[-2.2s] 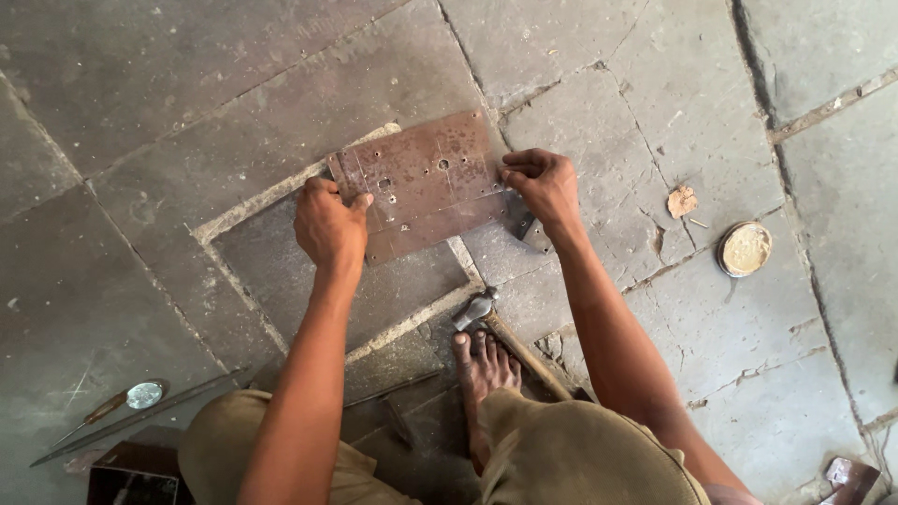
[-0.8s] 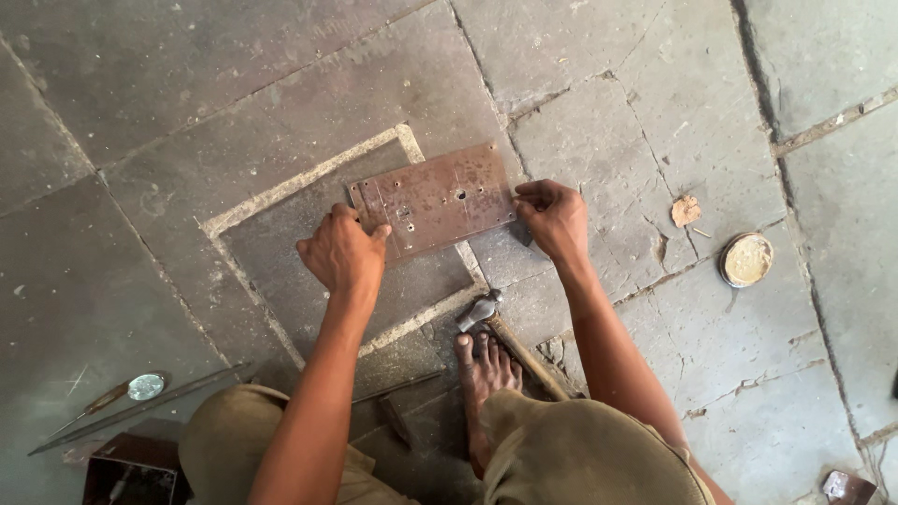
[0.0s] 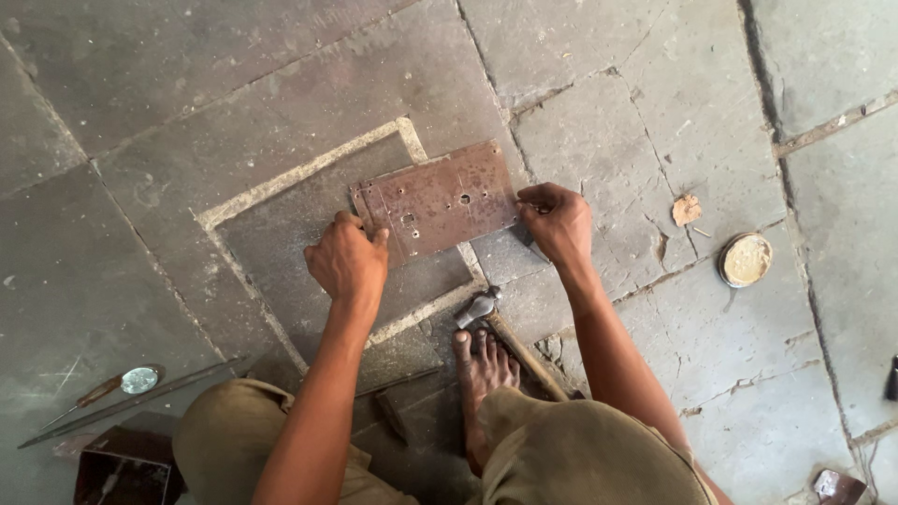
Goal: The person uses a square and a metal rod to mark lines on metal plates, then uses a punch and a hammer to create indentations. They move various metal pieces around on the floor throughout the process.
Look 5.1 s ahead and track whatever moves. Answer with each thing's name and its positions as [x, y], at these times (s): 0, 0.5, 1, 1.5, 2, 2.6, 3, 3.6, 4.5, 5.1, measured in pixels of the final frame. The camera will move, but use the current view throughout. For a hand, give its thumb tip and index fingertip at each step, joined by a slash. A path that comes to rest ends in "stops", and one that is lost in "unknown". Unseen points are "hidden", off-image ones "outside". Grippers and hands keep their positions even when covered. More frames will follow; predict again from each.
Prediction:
reddish-brown metal plate with holes: [435, 202] [438, 207] [282, 110] [293, 117] stops
grey and rust metal plate with holes: hidden hidden [417, 223] [476, 220] [457, 194] [435, 224] [455, 213] [433, 218] stops
large steel L-shaped square: hidden hidden hidden hidden hidden hidden hidden [165, 190] [300, 196] [298, 197]
left hand: [383, 235]/[359, 231] [383, 215]/[368, 219] [270, 169]/[258, 162] [366, 274]/[358, 261] [301, 275]/[295, 265] [50, 245]/outside unknown
right hand: [526, 207]/[524, 194] [527, 200]/[528, 190] [452, 216]/[439, 158] [514, 206]/[516, 205] [488, 236]/[489, 233] [483, 238]/[466, 238] [482, 169]/[477, 163] [505, 162]/[480, 145] [516, 193]/[519, 179] [517, 195]/[519, 181]

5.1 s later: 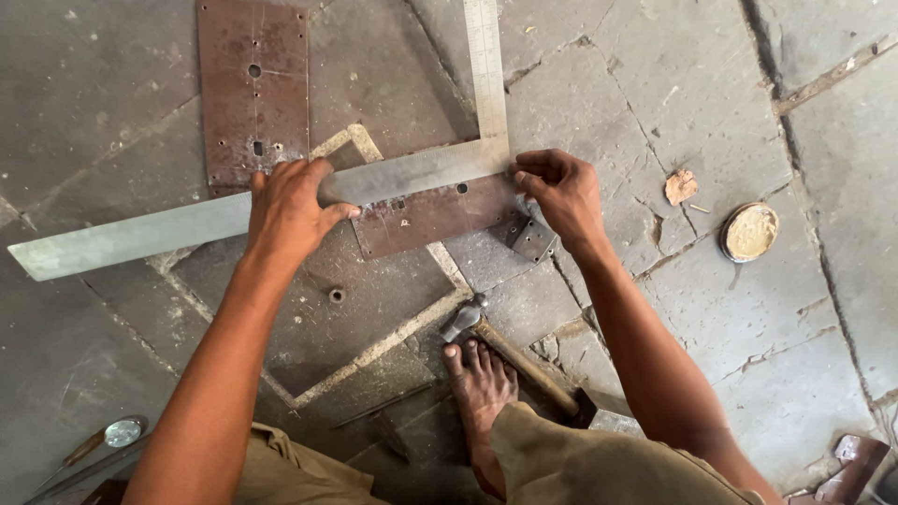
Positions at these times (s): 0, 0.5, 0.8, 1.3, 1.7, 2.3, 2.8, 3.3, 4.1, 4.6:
grey and rust metal plate with holes: [432, 212] [432, 212] [432, 212] [432, 212] [432, 212] [457, 197] [380, 227] [399, 257] [389, 287] [385, 326]
large steel L-shaped square: [278, 203] [274, 214] [276, 213] [277, 206] [169, 224] [90, 281] stops
ball-peen hammer with wooden handle: [512, 355] [512, 355] [512, 355] [512, 355] [512, 355] [512, 355] [512, 355] [512, 355] [512, 355] [512, 375]
thin steel punch rod: [384, 404] [384, 404] [384, 404] [384, 404] [384, 404] [384, 404] [384, 404] [330, 388] [300, 293] [331, 303]
left hand: [357, 220]/[333, 183] [356, 219]/[332, 178] [354, 225]/[333, 180] [359, 217]/[332, 179] [227, 223]/[178, 208] [295, 265]/[277, 252] [406, 367]/[405, 363] [338, 350]/[330, 344] [342, 276]/[350, 264] [364, 285]/[361, 277]
right hand: [521, 176]/[522, 159] [523, 180]/[522, 164] [519, 183]/[520, 162] [519, 181]/[522, 159] [488, 184]/[483, 137] [503, 152]/[498, 140] [408, 280]/[401, 279] [461, 254]/[481, 231] [466, 240]/[465, 230] [527, 364]/[542, 338]

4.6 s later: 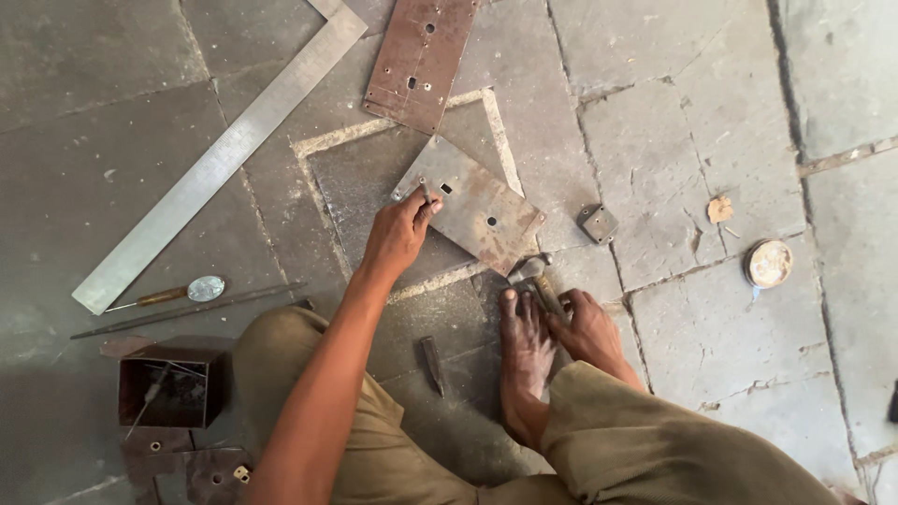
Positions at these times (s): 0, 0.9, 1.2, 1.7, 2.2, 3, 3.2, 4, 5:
grey and rust metal plate with holes: [469, 205] [469, 205] [469, 205] [469, 205] [460, 195] [450, 154] [444, 166] [446, 180] [446, 180]
ball-peen hammer with wooden handle: [550, 299] [734, 276] [535, 250] [496, 314] [499, 332] [499, 332] [499, 332] [509, 327] [516, 245]
thin steel punch rod: [425, 194] [439, 215] [441, 214] [440, 195] [328, 195] [346, 168] [388, 181] [428, 202] [442, 214]
left hand: [439, 203]/[434, 199] [442, 212]/[439, 201] [439, 209]/[437, 196] [436, 192]/[435, 182] [355, 188]/[364, 185] [372, 180]/[381, 175] [410, 193]/[417, 188] [439, 206]/[437, 203] [439, 205]/[436, 184]
right hand: [551, 317]/[565, 299] [574, 267]/[572, 260] [540, 240]/[551, 234] [501, 321]/[512, 300] [424, 180]/[388, 131] [483, 218]/[495, 199] [481, 228]/[491, 211] [531, 336]/[534, 336] [550, 249]/[566, 251]

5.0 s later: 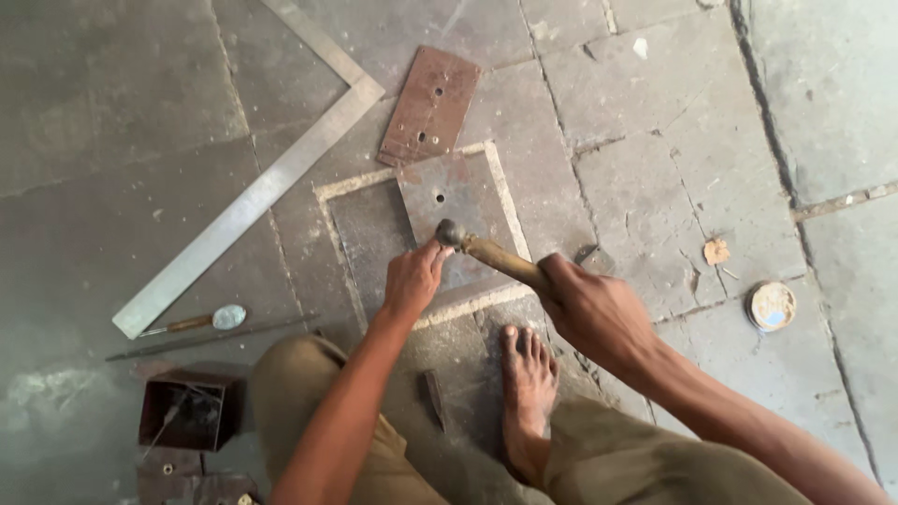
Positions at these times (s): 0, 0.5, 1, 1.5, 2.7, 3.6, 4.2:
grey and rust metal plate with holes: [448, 217] [448, 217] [484, 237] [472, 217] [448, 248] stops
ball-peen hammer with wooden handle: [500, 258] [505, 332] [511, 372] [511, 372] [511, 372] [508, 264] [502, 267]
thin steel punch rod: [446, 248] [449, 239] [417, 221] [352, 248] [447, 243] [438, 230] [439, 231]
left hand: [447, 250]/[445, 232] [448, 244]/[448, 236] [422, 226]/[431, 219] [377, 241]/[386, 242] [452, 249]/[450, 246] [452, 243]/[448, 238] [449, 242]/[446, 241]
right hand: [538, 277]/[551, 278] [518, 354]/[527, 342] [550, 231]/[546, 227] [504, 265]/[514, 248] [502, 337]/[519, 324] [477, 293]/[491, 284] [472, 297]/[486, 288]

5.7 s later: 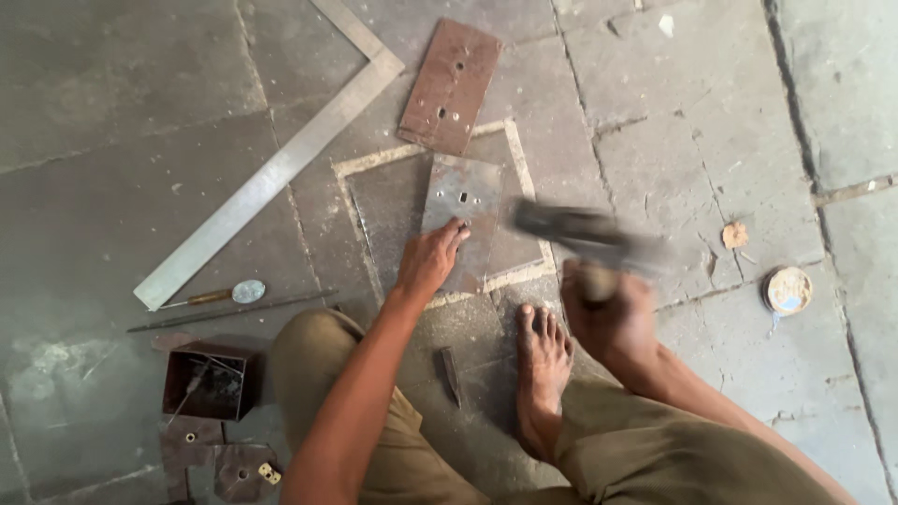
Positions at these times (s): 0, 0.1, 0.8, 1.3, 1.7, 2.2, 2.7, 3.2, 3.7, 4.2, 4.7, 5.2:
grey and rust metal plate with holes: [462, 223] [462, 223] [458, 233] [452, 205] [455, 199] [455, 199] [455, 199] [455, 199] [436, 160] [434, 221] [442, 218] [448, 222]
ball-peen hammer with wooden handle: [593, 260] [524, 277] [516, 359] [516, 359] [505, 355] [717, 269] [739, 291] [552, 276] [495, 246] [554, 272] [510, 264] [490, 214]
thin steel punch rod: [462, 226] [464, 233] [397, 235] [390, 213] [441, 223] [459, 238] [459, 225] [410, 224] [476, 389] stops
left hand: [467, 239]/[462, 229] [464, 241]/[459, 229] [412, 254]/[411, 263] [413, 237]/[413, 244] [452, 240]/[453, 236] [462, 244]/[460, 236] [462, 240]/[458, 229] [431, 254]/[427, 258] [405, 227]/[401, 220] [440, 255]/[416, 214] [452, 263]/[421, 195] [454, 265]/[423, 197]
right hand: [570, 282]/[580, 270] [559, 314]/[566, 306] [489, 289]/[491, 280] [485, 268]/[486, 261] [525, 342]/[541, 332] [643, 306]/[656, 292] [579, 279]/[604, 264] [541, 311]/[547, 321] [487, 278]/[489, 285] [557, 319]/[572, 311] [526, 286]/[540, 286] [510, 248]/[527, 247]

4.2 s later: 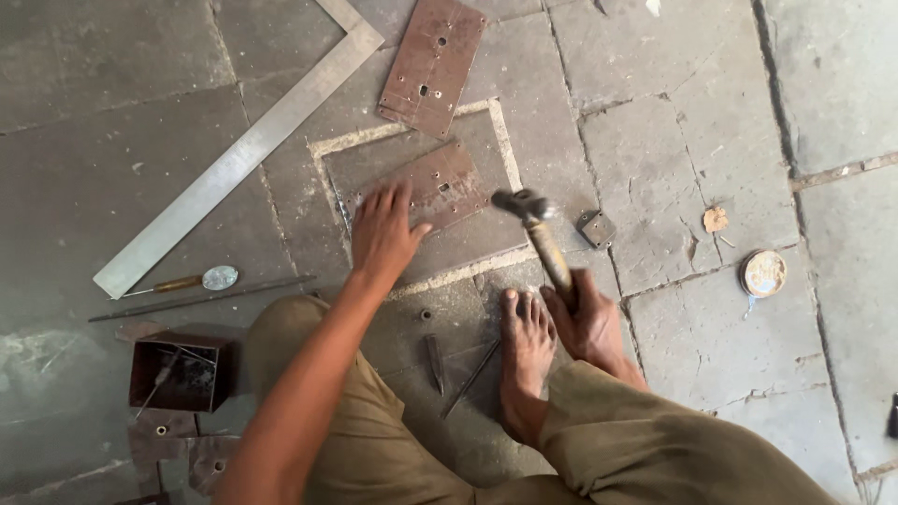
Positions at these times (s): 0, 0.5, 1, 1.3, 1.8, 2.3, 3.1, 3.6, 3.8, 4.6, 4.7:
reddish-brown metal plate with holes: [432, 65] [432, 65] [432, 65] [432, 65] [432, 65] [432, 65] [432, 65] [443, 19] [453, 75] [436, 184] [436, 184]
grey and rust metal plate with holes: [422, 195] [428, 191] [435, 195] [431, 198] [436, 204] [446, 205] [455, 209] [501, 277] stops
ball-peen hammer with wooden handle: [547, 250] [502, 241] [482, 188] [485, 195] [488, 223] [456, 236] [511, 237] [543, 274] [547, 259] [502, 272] [518, 273]
short dark steel chisel: [435, 363] [435, 363] [435, 363] [435, 363] [435, 363] [435, 363] [435, 363] [435, 363] [435, 363] [435, 308] [397, 275]
left hand: [427, 231]/[401, 187] [440, 239]/[407, 167] [441, 242]/[408, 169] [448, 245]/[419, 169] [421, 256]/[386, 183] [426, 260]/[393, 186] [420, 237]/[390, 179] [460, 106]/[397, 51] [442, 163]/[401, 91] [425, 331]/[421, 332] [406, 279]/[408, 282]
right hand: [548, 297]/[563, 289] [516, 263]/[531, 264] [500, 224]/[518, 223] [504, 230]/[522, 229] [503, 254]/[522, 254] [481, 257]/[498, 254] [519, 273]/[534, 276] [548, 307]/[560, 311] [551, 302]/[567, 310] [520, 301]/[531, 288] [531, 303]/[543, 294]

